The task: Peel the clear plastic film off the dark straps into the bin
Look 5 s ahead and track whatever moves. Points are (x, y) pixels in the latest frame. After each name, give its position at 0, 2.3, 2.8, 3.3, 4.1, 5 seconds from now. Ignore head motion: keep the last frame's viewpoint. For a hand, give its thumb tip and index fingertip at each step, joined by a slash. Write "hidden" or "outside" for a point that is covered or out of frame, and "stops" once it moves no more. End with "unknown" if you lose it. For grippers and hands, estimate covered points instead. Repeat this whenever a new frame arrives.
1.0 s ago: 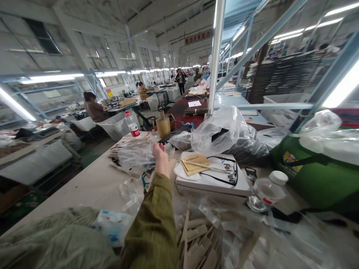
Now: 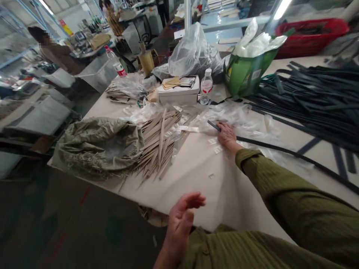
dark strap: (264, 145) hidden hidden outside (258, 227) (269, 218)
clear plastic film strip: hidden hidden hidden (234, 174) (237, 220) (241, 220)
left hand: (186, 210)/(196, 196) (224, 186)/(221, 180) (238, 166)/(233, 159) (230, 182)/(233, 183) (250, 250)/(246, 245) (255, 253)/(244, 244)

